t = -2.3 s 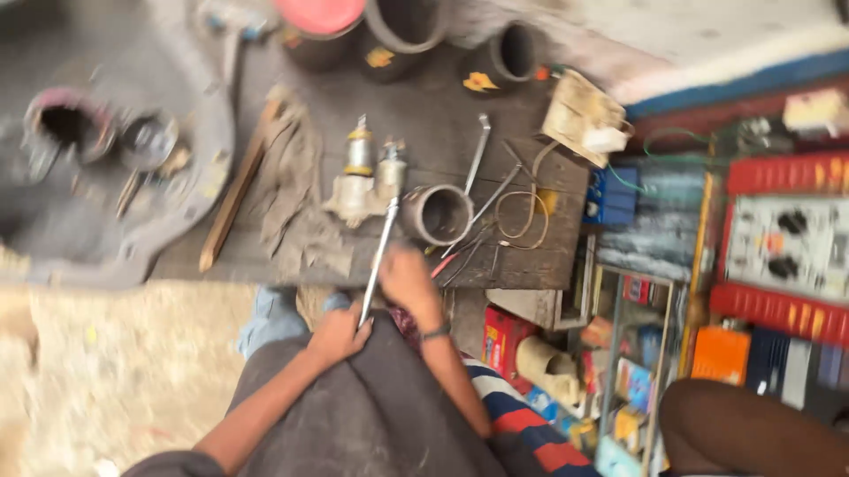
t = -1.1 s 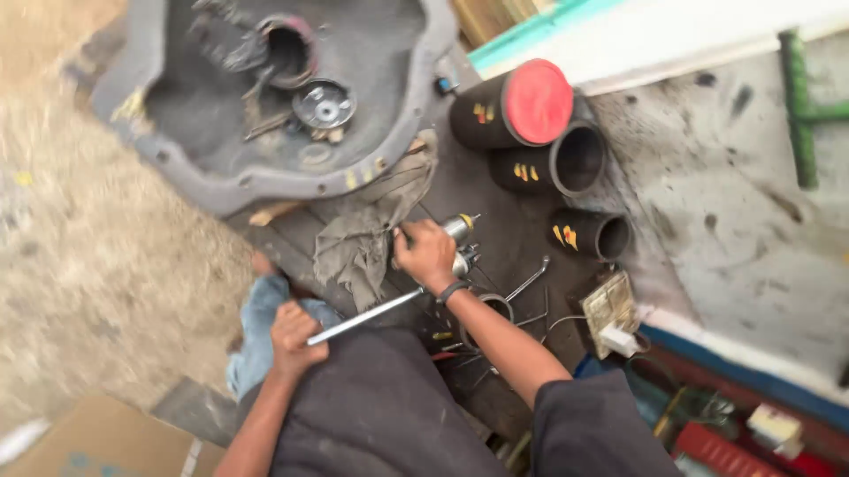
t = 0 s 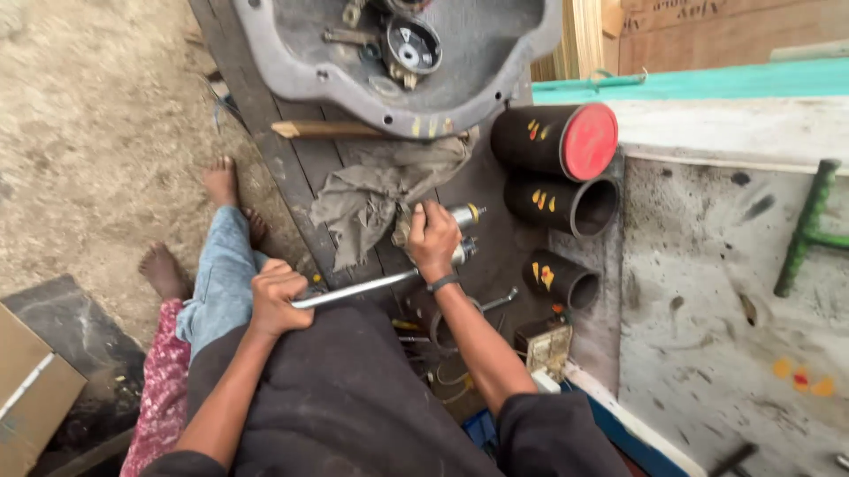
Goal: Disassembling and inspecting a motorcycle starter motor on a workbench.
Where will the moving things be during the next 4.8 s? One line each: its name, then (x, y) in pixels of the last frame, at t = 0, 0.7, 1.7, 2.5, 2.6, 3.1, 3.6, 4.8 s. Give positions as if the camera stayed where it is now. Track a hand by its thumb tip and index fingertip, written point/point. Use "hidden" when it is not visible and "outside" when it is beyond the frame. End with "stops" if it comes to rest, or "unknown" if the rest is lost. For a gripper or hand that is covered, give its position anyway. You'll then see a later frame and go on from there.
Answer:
L-shaped chrome socket wrench: (353, 290) (360, 294) (369, 284) (344, 262) (340, 267) (326, 282) (357, 276) (376, 281)
silver starter housing with solenoid: (424, 236) (425, 236) (418, 214) stops
left hand: (307, 300)/(289, 302) (308, 316)/(303, 311) (308, 319)/(307, 301) (376, 242)/(363, 242) (393, 243)/(380, 247) (410, 239)/(404, 249) (414, 247)/(409, 260) (415, 248)/(409, 256)
right hand: (419, 208)/(420, 213) (423, 208)/(422, 211) (379, 273)/(376, 267) (357, 254)/(375, 248) (357, 255)/(378, 251) (336, 272)/(360, 269) (377, 277)/(370, 273) (354, 355)/(367, 315)

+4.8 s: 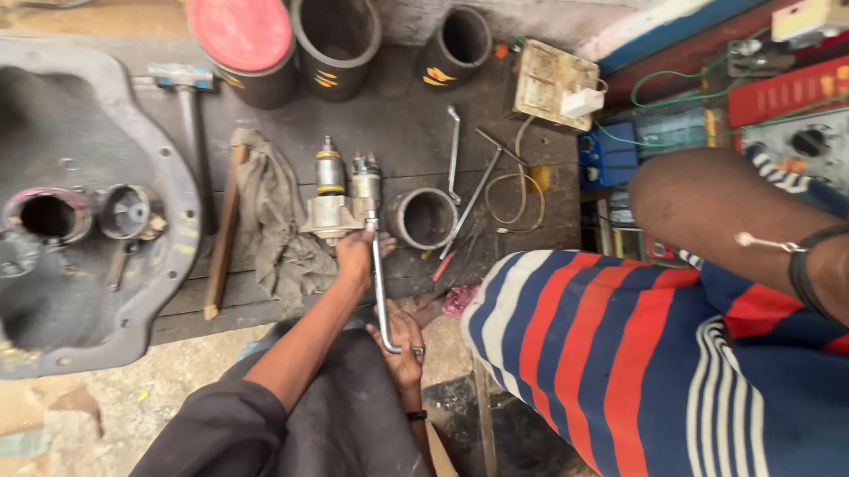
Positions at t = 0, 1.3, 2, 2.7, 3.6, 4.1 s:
L-shaped chrome socket wrench: (379, 285) (367, 271) (372, 272) stops
silver starter housing with solenoid: (337, 213) (334, 194) (345, 188) (355, 192) (358, 192) (351, 193)
left hand: (369, 226)/(379, 231) (368, 173)/(300, 146) (382, 178)/(343, 138) (393, 186)/(356, 152) (395, 178)/(359, 145) (386, 182)/(358, 137)
right hand: (425, 338)/(400, 309) (385, 344)/(389, 345) (371, 333)/(389, 336) (377, 324)/(400, 334) (384, 339)/(390, 344) (370, 333)/(385, 336)

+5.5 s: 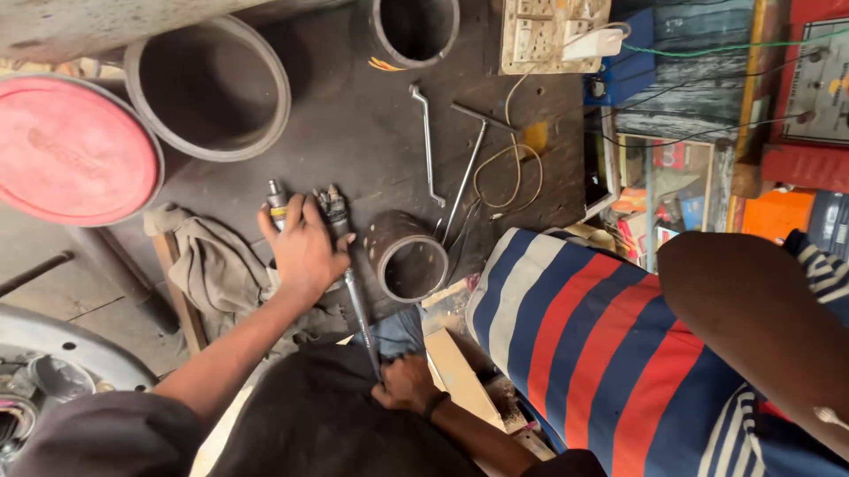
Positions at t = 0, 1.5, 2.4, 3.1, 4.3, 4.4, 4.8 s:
L-shaped chrome socket wrench: (362, 322) (364, 335) (360, 338) (365, 347) (370, 398) stops
silver starter housing with solenoid: (312, 249) (305, 272) stops
left hand: (348, 245)/(306, 208) (323, 322)/(279, 295) (374, 347)/(362, 339) (368, 358)/(363, 348) (425, 455)/(415, 456) (429, 455)/(418, 461) (451, 457)/(429, 467)
right hand: (375, 393)/(393, 388) (394, 393)/(389, 386) (398, 380)/(389, 376) (393, 358)/(368, 370) (378, 371)/(368, 389) (376, 368)/(366, 384) (378, 364)/(374, 382)

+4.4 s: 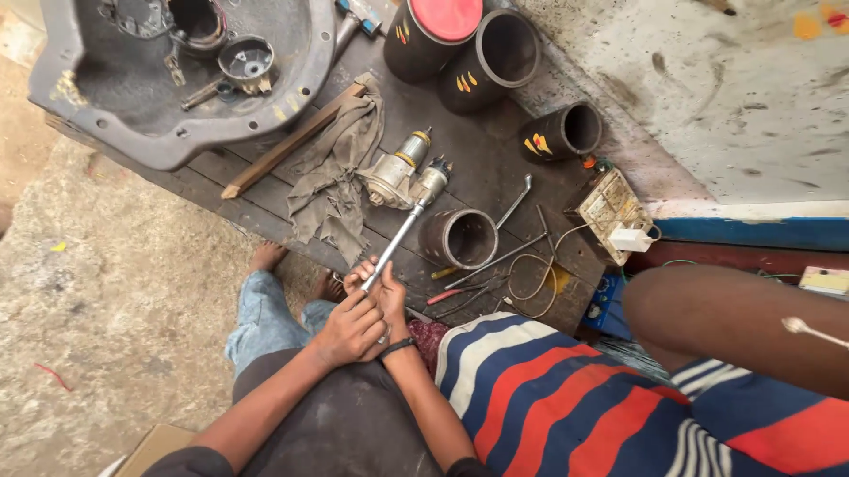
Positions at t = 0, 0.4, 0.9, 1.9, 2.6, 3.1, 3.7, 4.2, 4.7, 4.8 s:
L-shaped chrome socket wrench: (386, 257) (387, 261) (383, 265) (384, 258) (383, 263) (385, 251) (380, 247) (384, 237) (366, 254) (371, 251)
starter armature with yellow bands: (414, 148) (414, 148) (414, 148) (414, 148) (414, 148) (399, 145) (407, 135) (432, 122) (410, 173) (420, 179)
silver starter housing with solenoid: (397, 182) (397, 182) (397, 182) (397, 182) (397, 182) (397, 182) (372, 156) (356, 162) stops
left hand: (388, 337)/(380, 329) (404, 353)/(382, 344) (398, 343)/(380, 343) (394, 336)/(386, 337) (396, 339)/(387, 339) (389, 340)/(384, 336) (386, 321)/(380, 319) (374, 306)/(369, 301) (357, 303)/(355, 296) (359, 309)/(359, 302)
right hand: (394, 259)/(377, 260) (399, 257)/(385, 264) (400, 252)/(381, 254) (367, 241)/(375, 256) (389, 222)/(407, 228) (385, 125)/(408, 126) (389, 120)/(424, 109) (412, 101)/(451, 88) (398, 148)/(436, 138) (415, 157)/(451, 153)

